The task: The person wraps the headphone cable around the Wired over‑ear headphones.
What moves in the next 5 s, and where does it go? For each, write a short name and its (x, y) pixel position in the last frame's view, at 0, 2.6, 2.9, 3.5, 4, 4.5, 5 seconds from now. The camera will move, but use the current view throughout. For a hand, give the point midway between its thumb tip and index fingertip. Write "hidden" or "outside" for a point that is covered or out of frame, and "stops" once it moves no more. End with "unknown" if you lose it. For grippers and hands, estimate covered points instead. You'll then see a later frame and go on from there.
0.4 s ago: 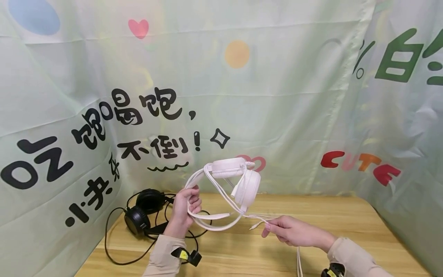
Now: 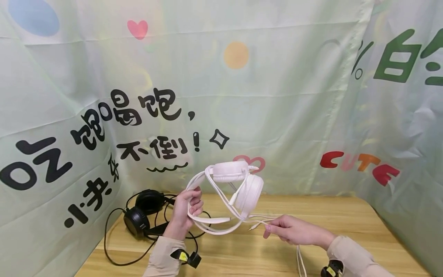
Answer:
white over-ear headphones: (227, 192) (247, 229) (249, 228) (250, 227) (246, 224) (241, 223) (238, 218)
left hand: (202, 193) (219, 214) (220, 214) (223, 216) (221, 215) (222, 213) (220, 211)
right hand: (271, 235) (286, 219) (285, 212) (278, 202) (273, 194) (270, 184) (267, 181)

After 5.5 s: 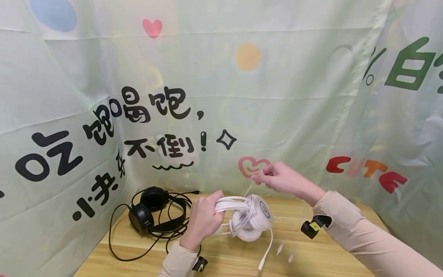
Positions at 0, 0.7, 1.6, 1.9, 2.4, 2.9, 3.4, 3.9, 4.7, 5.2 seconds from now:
white over-ear headphones: (241, 216) (234, 207) (229, 202) (226, 200) (223, 198) (220, 194) (219, 193) (220, 192) (218, 189) (214, 184)
left hand: (224, 209) (217, 201) (211, 197) (208, 195) (206, 196) (202, 191) (199, 190) (199, 189) (197, 187) (192, 188)
right hand: (260, 184) (250, 190) (243, 194) (241, 196) (239, 203) (236, 210) (235, 217) (237, 223) (240, 220) (244, 225)

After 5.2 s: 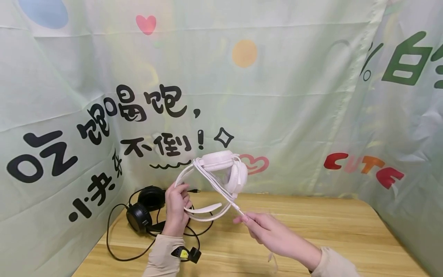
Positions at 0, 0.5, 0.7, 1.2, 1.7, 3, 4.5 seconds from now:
white over-ear headphones: (212, 182) (211, 181) (211, 181) (211, 180) (210, 177) (220, 179) (227, 182)
left hand: (189, 187) (188, 186) (188, 186) (187, 187) (188, 186) (198, 189) (206, 192)
right hand: (242, 223) (250, 225) (251, 224) (256, 224) (260, 224) (253, 195) (258, 183)

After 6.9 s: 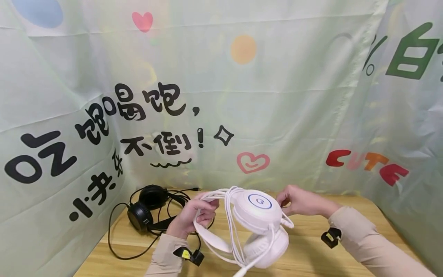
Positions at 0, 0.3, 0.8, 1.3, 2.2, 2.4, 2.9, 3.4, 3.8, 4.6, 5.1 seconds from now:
white over-ear headphones: (244, 223) (251, 238) (260, 255) (255, 244) (252, 248) (252, 247) (255, 250) (255, 253) (257, 255) (261, 251) (267, 241)
left hand: (217, 210) (226, 222) (235, 235) (234, 228) (237, 229) (237, 228) (234, 227) (234, 227) (235, 228) (238, 227) (248, 220)
right hand: (280, 218) (279, 221) (268, 228) (261, 227) (259, 233) (259, 233) (263, 238) (264, 242) (264, 245) (271, 234) (273, 235)

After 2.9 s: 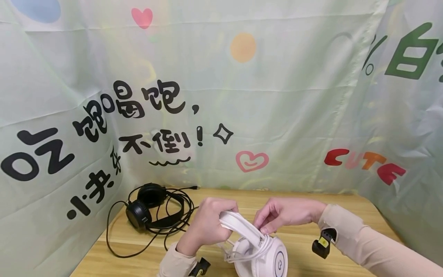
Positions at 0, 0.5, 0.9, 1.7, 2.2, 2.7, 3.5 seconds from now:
white over-ear headphones: (254, 249) (254, 250) (256, 252) (260, 249) (266, 239) (277, 234) (289, 215)
left hand: (233, 225) (233, 225) (235, 227) (237, 226) (247, 218) (257, 208) (251, 192)
right hand: (262, 236) (263, 240) (263, 243) (270, 232) (272, 233) (278, 227) (306, 200)

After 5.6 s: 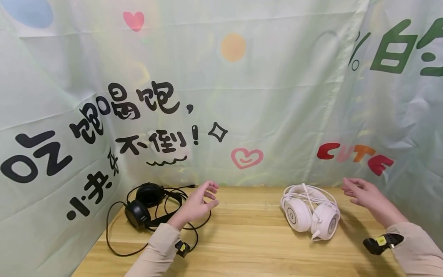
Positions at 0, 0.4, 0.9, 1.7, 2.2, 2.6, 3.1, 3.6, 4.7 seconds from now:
black over-ear headphones: (152, 208) (152, 208) (152, 208) (152, 208) (152, 208) (153, 205) (154, 205) (161, 207) (198, 209)
left hand: (223, 196) (210, 195) (193, 197) (176, 212) (174, 218) (174, 220) (175, 219) (180, 226) (206, 233)
right hand: (352, 181) (328, 168) (289, 162) (224, 182) (195, 197) (186, 206) (188, 207) (194, 212) (223, 235)

